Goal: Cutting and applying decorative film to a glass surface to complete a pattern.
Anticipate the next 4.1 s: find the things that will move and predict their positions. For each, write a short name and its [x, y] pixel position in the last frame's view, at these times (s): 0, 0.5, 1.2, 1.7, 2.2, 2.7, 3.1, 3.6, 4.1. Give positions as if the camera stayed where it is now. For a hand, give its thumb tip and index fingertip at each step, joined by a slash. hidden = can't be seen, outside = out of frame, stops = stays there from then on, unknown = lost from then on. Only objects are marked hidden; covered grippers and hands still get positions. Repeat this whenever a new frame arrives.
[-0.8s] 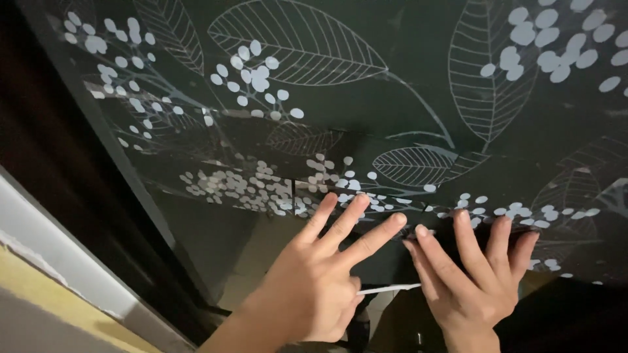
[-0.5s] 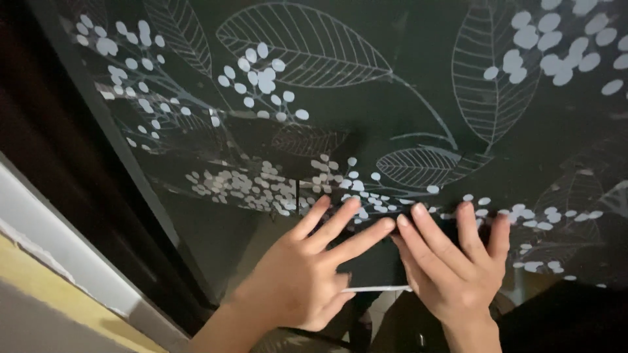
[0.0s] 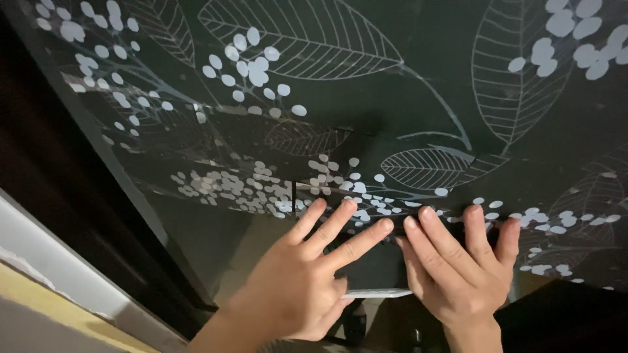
thin white card scraper: [377, 293] [383, 292] [359, 288] [350, 286] [350, 290] [352, 290] [350, 289] [351, 290] [347, 302]
left hand: [353, 290]/[317, 300] [353, 292]/[313, 302] [332, 299]/[300, 295] [332, 297]/[289, 293] [326, 299]/[292, 291] [328, 299]/[297, 292] [327, 297]/[296, 291] [329, 297]/[299, 293] [315, 305]/[292, 301]
right hand: [406, 241]/[411, 220] [422, 242]/[429, 230] [429, 246]/[433, 244] [402, 243]/[399, 231] [402, 242]/[399, 230] [407, 234]/[400, 230] [407, 236]/[402, 228] [406, 238]/[402, 231] [403, 246]/[399, 233]

